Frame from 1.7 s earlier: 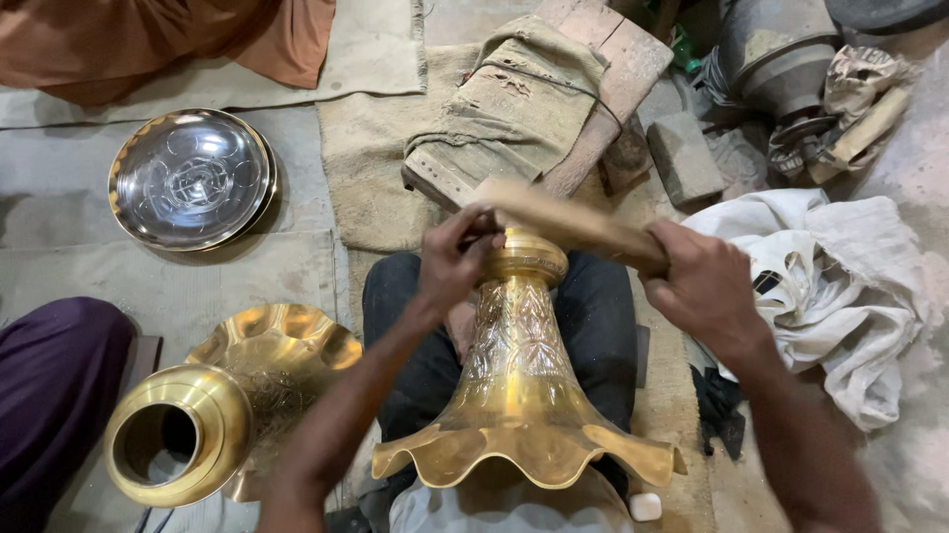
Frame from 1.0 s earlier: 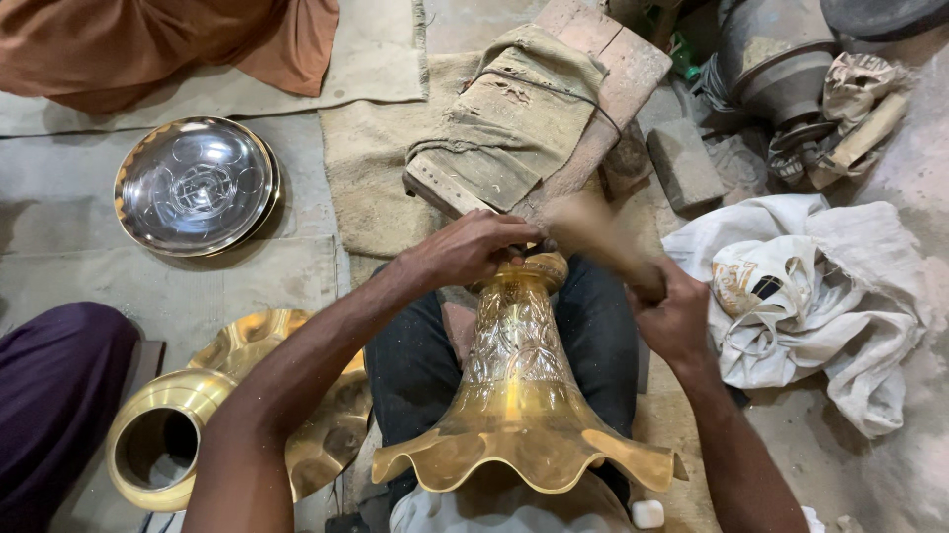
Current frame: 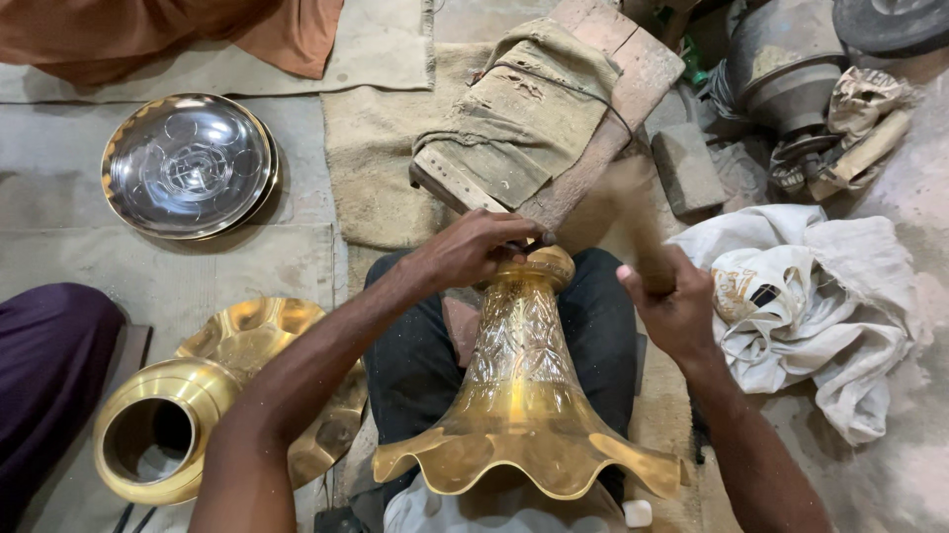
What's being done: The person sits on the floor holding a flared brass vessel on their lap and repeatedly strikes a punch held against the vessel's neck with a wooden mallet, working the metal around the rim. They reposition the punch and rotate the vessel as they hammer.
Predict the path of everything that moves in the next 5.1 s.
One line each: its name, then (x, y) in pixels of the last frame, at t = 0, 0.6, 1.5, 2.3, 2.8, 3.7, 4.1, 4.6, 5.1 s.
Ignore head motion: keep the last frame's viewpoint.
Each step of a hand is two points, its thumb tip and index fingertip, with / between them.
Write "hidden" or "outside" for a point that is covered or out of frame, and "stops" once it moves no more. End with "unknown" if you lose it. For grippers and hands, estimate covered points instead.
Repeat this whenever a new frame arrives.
wooden mallet stick: (642, 237) (550, 214) (505, 216) (529, 217) (537, 218) (616, 284) (624, 290) (663, 320) (716, 320)
small dark metal punch: (537, 240) (512, 243) (483, 255) (486, 257) (486, 255) hidden hidden (389, 354) (365, 364)
left hand: (515, 258)/(549, 235) (514, 247)/(518, 228) (505, 257)/(495, 246) (506, 255)/(500, 245) (498, 248)/(506, 239) (529, 270)/(555, 260) (532, 252)/(556, 248) (405, 361)/(393, 338) (379, 371)/(363, 348)
right hand: (622, 274)/(637, 259) (619, 234)/(623, 217) (590, 226)/(602, 205) (609, 214)/(617, 194) (617, 228)/(625, 208) (651, 305)/(660, 292) (652, 323)/(660, 312) (621, 379)/(630, 368) (644, 369)/(653, 357)

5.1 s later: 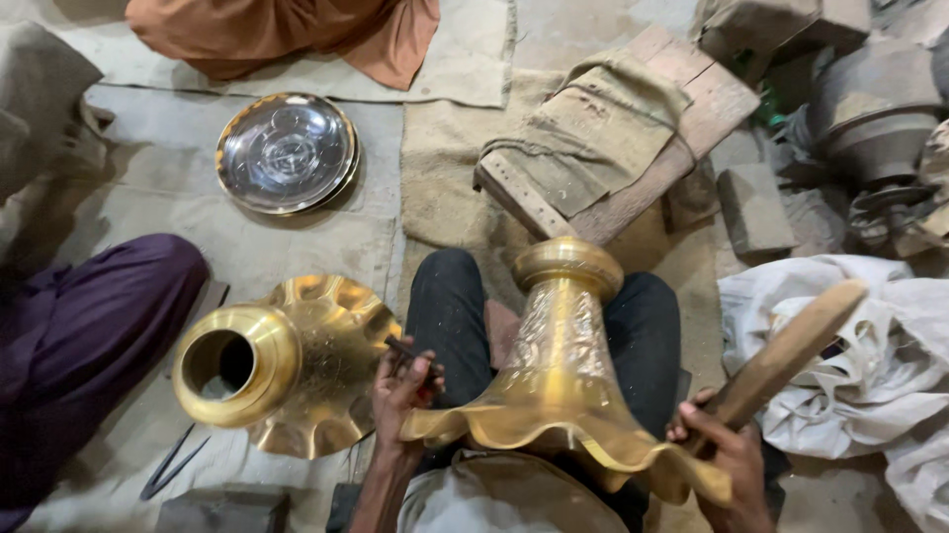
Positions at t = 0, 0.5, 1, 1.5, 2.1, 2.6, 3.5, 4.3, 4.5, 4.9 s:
wooden mallet stick: (774, 366) (715, 389) (695, 321) (745, 309) (688, 280) (752, 306) (712, 347) (751, 314) (707, 296) (708, 249)
small dark metal punch: (409, 352) (419, 325) (551, 251) (553, 231) (619, 267) (624, 274) (616, 296) (621, 276) (621, 275) (612, 256)
left hand: (422, 360)/(410, 338) (437, 340)/(424, 315) (561, 279)/(564, 244) (559, 256)/(563, 221) (606, 274)/(633, 263) (606, 283)/(637, 273) (605, 302)/(626, 299) (607, 271)/(623, 272) (606, 268)/(634, 268) (599, 267)/(629, 252)
right hand: (688, 406)/(699, 395) (627, 405)/(637, 389) (658, 368)/(686, 357) (670, 370)/(691, 374) (673, 327)/(696, 314) (670, 327)/(689, 324) (655, 328)/(666, 335) (659, 318)/(664, 328) (661, 318)/(672, 323) (693, 295)/(715, 288)

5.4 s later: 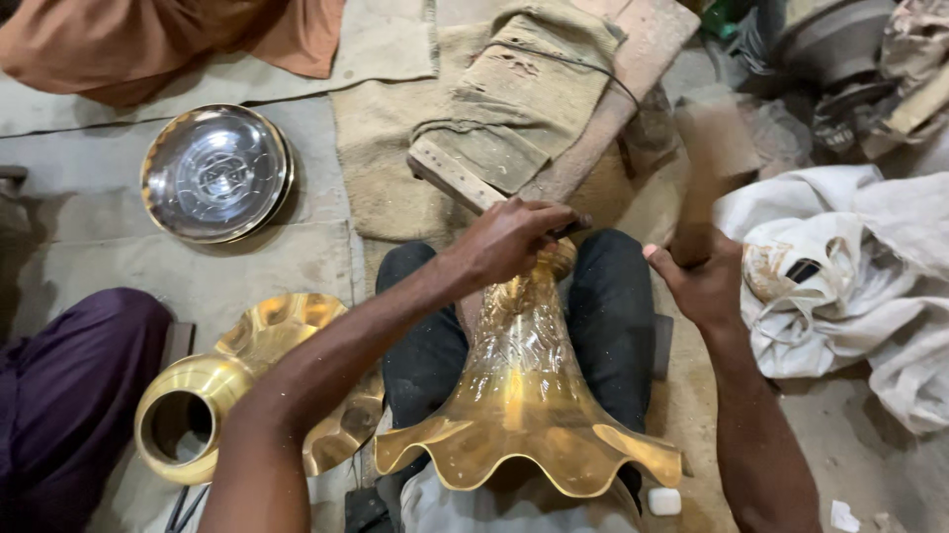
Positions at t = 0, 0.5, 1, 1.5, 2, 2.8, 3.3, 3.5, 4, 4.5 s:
wooden mallet stick: (706, 185) (659, 180) (602, 228) (619, 246) (730, 245) (620, 242) (641, 200) (602, 214) (571, 220) (582, 197)
small dark metal punch: (569, 227) (549, 223) (531, 239) (556, 239) (581, 239) (559, 237) (543, 226) (533, 228) (506, 252) (508, 243)
left hand: (551, 239)/(578, 220) (539, 237)/(557, 214) (527, 235)/(539, 228) (529, 227)/(537, 227) (563, 238)/(582, 237) (554, 236)/(576, 232) (540, 234)/(556, 219) (521, 232)/(538, 216) (522, 247)/(521, 243) (522, 247)/(520, 232)
right hand: (649, 251)/(664, 242) (668, 246)/(674, 223) (670, 251)/(675, 233) (676, 272)/(680, 252) (638, 289)/(648, 295) (632, 281)/(650, 276) (654, 241)/(668, 229) (655, 237)/(660, 221) (653, 232)/(655, 219) (651, 231)/(650, 212)

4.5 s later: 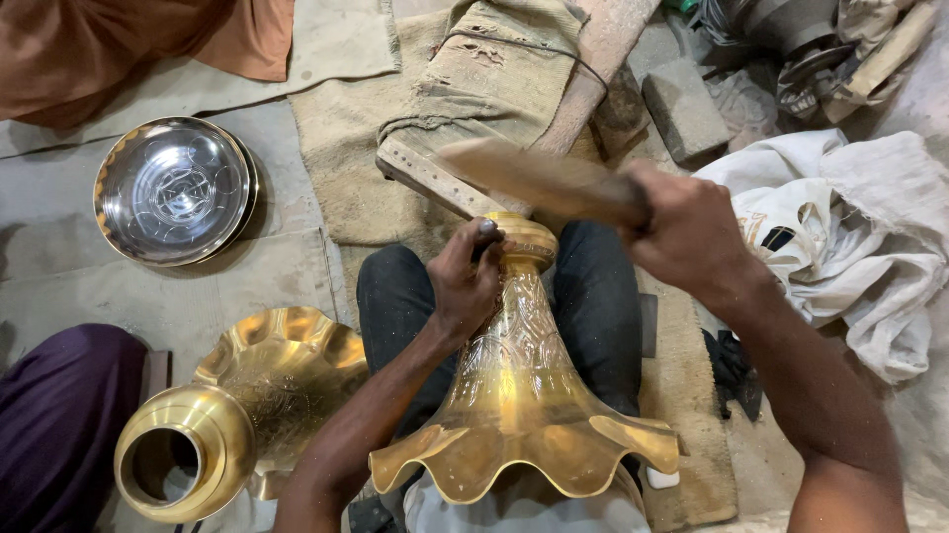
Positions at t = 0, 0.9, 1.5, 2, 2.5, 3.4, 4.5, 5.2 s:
wooden mallet stick: (555, 184) (608, 201) (708, 283) (621, 223) (632, 223) (586, 255) (629, 243) (583, 237)
small dark metal punch: (483, 237) (528, 223) (552, 248) (516, 208) (528, 230) (533, 245) (514, 206) (530, 235)
left hand: (498, 239)/(495, 225) (512, 246)/(528, 217) (511, 251)/(560, 240) (513, 230)/(524, 202) (510, 246)/(532, 224) (533, 260)/(550, 247) (515, 221)/(535, 205) (526, 247)/(539, 232)
right hand: (626, 212)/(623, 192) (640, 252)/(637, 224) (642, 277)/(661, 266) (607, 285)/(638, 267) (616, 283)/(637, 241) (617, 288)/(635, 270) (616, 278)/(644, 264) (618, 268)/(635, 256)

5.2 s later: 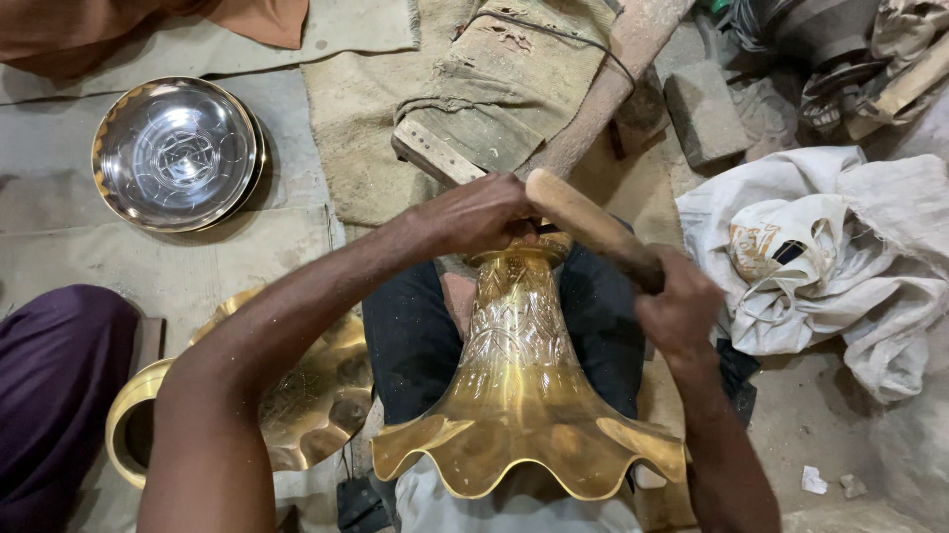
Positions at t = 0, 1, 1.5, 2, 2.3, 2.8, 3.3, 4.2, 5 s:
wooden mallet stick: (596, 232) (553, 191) (553, 198) (607, 215) (637, 218) (605, 241) (615, 240) (515, 217) (527, 215)
small dark metal punch: (543, 227) (500, 223) (499, 230) (515, 215) (551, 238) (538, 240) (538, 235) (479, 259) (477, 258)
left hand: (538, 239)/(552, 224) (500, 229)/(504, 212) (492, 240)/(506, 220) (516, 232)/(527, 210) (518, 242)/(555, 231) (526, 245)/(554, 235) (528, 250)/(560, 227) (495, 250)/(500, 238) (503, 246)/(499, 236)
right hand: (629, 267)/(648, 256) (646, 228)/(640, 185) (654, 242)/(643, 202) (659, 253)/(672, 214) (635, 267)/(666, 254) (639, 280)/(658, 254) (637, 272)/(660, 252) (616, 217)/(609, 180) (624, 213)/(616, 181)

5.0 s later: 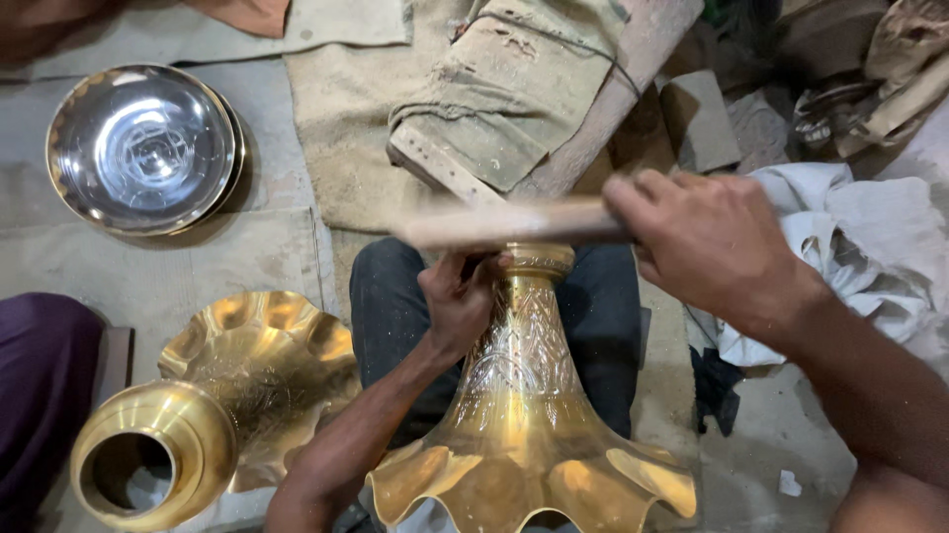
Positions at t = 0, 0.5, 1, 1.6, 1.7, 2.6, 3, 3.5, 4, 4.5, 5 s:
wooden mallet stick: (526, 224) (562, 223) (601, 258) (614, 307) (626, 320) (639, 207) (584, 217) (567, 233) (606, 252) (657, 269) (623, 223)
small dark metal punch: (472, 266) (495, 247) (524, 262) (559, 281) (560, 283) (477, 208) (502, 230) (509, 245) (529, 246) (534, 244) (517, 204)
left hand: (500, 255)/(496, 244) (499, 240)/(513, 236) (514, 258)/(529, 246) (530, 268)/(567, 267) (525, 273)/(564, 267) (494, 235)/(485, 199) (502, 236)/(512, 222) (508, 240)/(523, 230) (524, 254)/(546, 244) (519, 258)/(541, 236) (511, 220)/(530, 207)
right hand: (628, 225)/(621, 191) (655, 252)/(651, 211) (640, 283)/(652, 255) (636, 290)/(649, 286) (633, 290)/(645, 285) (613, 274)/(650, 260) (649, 243)/(655, 223) (650, 264)/(652, 234) (654, 274)/(660, 263) (646, 268)/(660, 269) (647, 269)/(660, 259)

